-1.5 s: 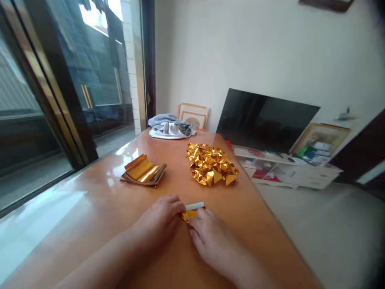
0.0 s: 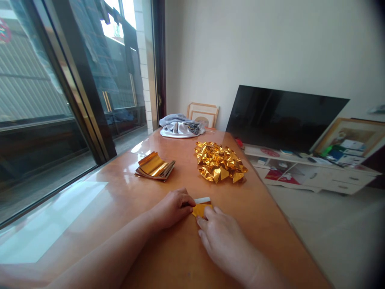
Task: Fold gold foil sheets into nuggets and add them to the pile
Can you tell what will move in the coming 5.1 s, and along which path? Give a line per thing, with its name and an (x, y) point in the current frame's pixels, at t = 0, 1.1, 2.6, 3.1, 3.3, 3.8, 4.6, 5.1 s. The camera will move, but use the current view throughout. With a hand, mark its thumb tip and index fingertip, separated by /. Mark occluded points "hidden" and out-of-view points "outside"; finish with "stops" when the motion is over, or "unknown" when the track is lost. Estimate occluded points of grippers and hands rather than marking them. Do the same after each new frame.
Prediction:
left hand: (193, 209)/(195, 209) (188, 201)/(193, 205) (200, 219)/(197, 215) (198, 222)/(197, 212) (198, 226)/(197, 212) (200, 223)/(196, 218) (194, 217)/(192, 218) (193, 218)/(192, 218)
right hand: (201, 229)/(198, 224) (200, 232)/(199, 226) (209, 200)/(210, 203) (208, 199)/(211, 203) (209, 199)/(211, 202) (214, 209)/(208, 204) (210, 216)/(206, 216) (205, 211)/(210, 211)

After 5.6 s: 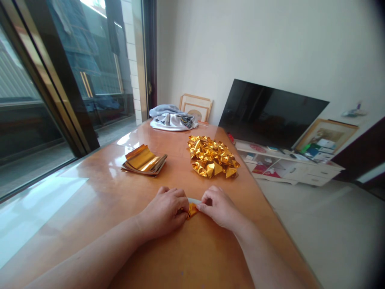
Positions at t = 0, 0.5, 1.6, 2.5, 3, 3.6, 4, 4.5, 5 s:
left hand: (186, 214)/(186, 216) (188, 214)/(191, 217) (189, 213)/(192, 219) (188, 214)/(194, 220) (188, 214)/(187, 222) (189, 216)/(189, 222) (186, 217)/(188, 222) (189, 215)/(192, 219) (190, 216)/(191, 220)
right hand: (199, 206)/(204, 207) (200, 206)/(205, 208) (204, 205)/(206, 206) (204, 206)/(203, 209) (206, 206)/(206, 209) (198, 212)/(198, 215) (194, 217)/(194, 221) (198, 213)/(203, 216) (210, 204)/(214, 207)

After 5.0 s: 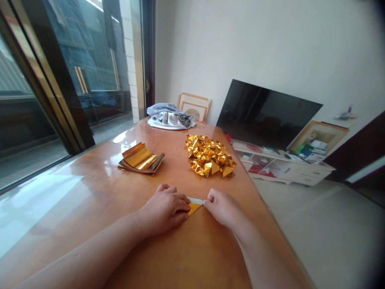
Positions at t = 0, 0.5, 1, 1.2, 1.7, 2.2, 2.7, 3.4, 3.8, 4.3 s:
partly folded gold foil sheet: (192, 206) (187, 208) (187, 207) (187, 207) (187, 209) (187, 208) (186, 209) (186, 206) (179, 208) outside
left hand: (187, 214)/(188, 218) (180, 209)/(189, 203) (180, 204)/(185, 195) (181, 205)/(185, 195) (178, 204)/(181, 202) (180, 203)/(180, 202) (180, 205)/(179, 203) (184, 202)/(183, 206) (177, 204)/(173, 208) outside
right hand: (206, 202)/(211, 205) (197, 206)/(198, 208) (197, 205)/(196, 199) (197, 205)/(197, 202) (198, 206)/(197, 206) (196, 206)/(197, 205) (198, 208)/(197, 207) (194, 202)/(195, 206) (193, 203)/(191, 209) outside

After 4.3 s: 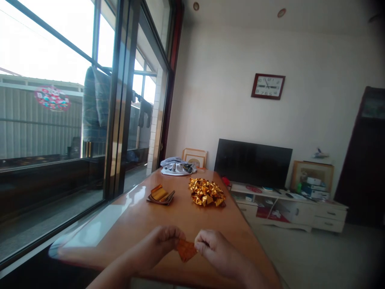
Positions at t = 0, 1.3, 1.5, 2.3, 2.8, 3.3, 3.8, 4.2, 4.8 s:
partly folded gold foil sheet: (186, 250) outside (170, 287) (170, 287) outside outside outside (175, 284) (174, 278)
left hand: (183, 242)/(186, 244) (172, 277)/(173, 288) (167, 273)/(172, 280) (162, 267)/(164, 276) (160, 268)/(161, 281) (177, 286)/outside (175, 284)/(170, 287) (178, 282)/(175, 272) (176, 276)/(173, 273)
right hand: (199, 244)/(199, 252) (179, 283)/outside (184, 286)/outside (186, 287)/outside (195, 288)/outside outside (186, 283)/outside (185, 282)/outside (184, 279)/outside

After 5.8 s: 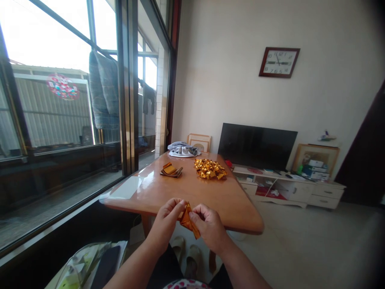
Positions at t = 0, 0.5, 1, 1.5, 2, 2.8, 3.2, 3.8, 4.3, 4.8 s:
partly folded gold foil sheet: (188, 218) (187, 222) (188, 221) (184, 215) (185, 216) (185, 214) (185, 215) (188, 222) (191, 226) (192, 211)
left hand: (186, 203)/(187, 208) (190, 207)/(188, 213) (188, 204)/(188, 214) (182, 201)/(184, 207) (186, 204)/(184, 216) (181, 202)/(185, 208) (184, 204)/(183, 213) (190, 211)/(190, 206) (198, 219)/(195, 225) (192, 207)/(193, 207)
right hand: (191, 213)/(192, 219) (190, 214)/(192, 221) (190, 215)/(193, 221) (191, 215)/(191, 221) (192, 215)/(193, 221) (194, 212)/(193, 219) (194, 212)/(195, 220) (197, 219)/(199, 225) (200, 210)/(202, 218) (201, 207)/(198, 210)

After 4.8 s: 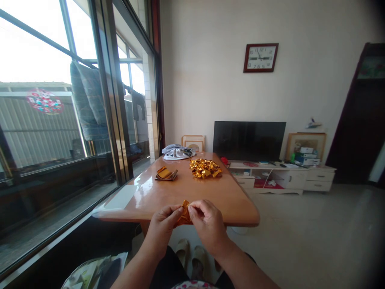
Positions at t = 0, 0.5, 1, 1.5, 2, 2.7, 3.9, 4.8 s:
partly folded gold foil sheet: (185, 214) (187, 209) (187, 209) (187, 209) (187, 209) (189, 209) (189, 221) (189, 218)
left hand: (184, 210)/(186, 210) (187, 211)/(187, 207) (187, 212)/(188, 209) (187, 212)/(188, 208) (186, 212)/(187, 208) (189, 215)/(190, 214) (191, 213)/(193, 217) (182, 220)/(184, 212)

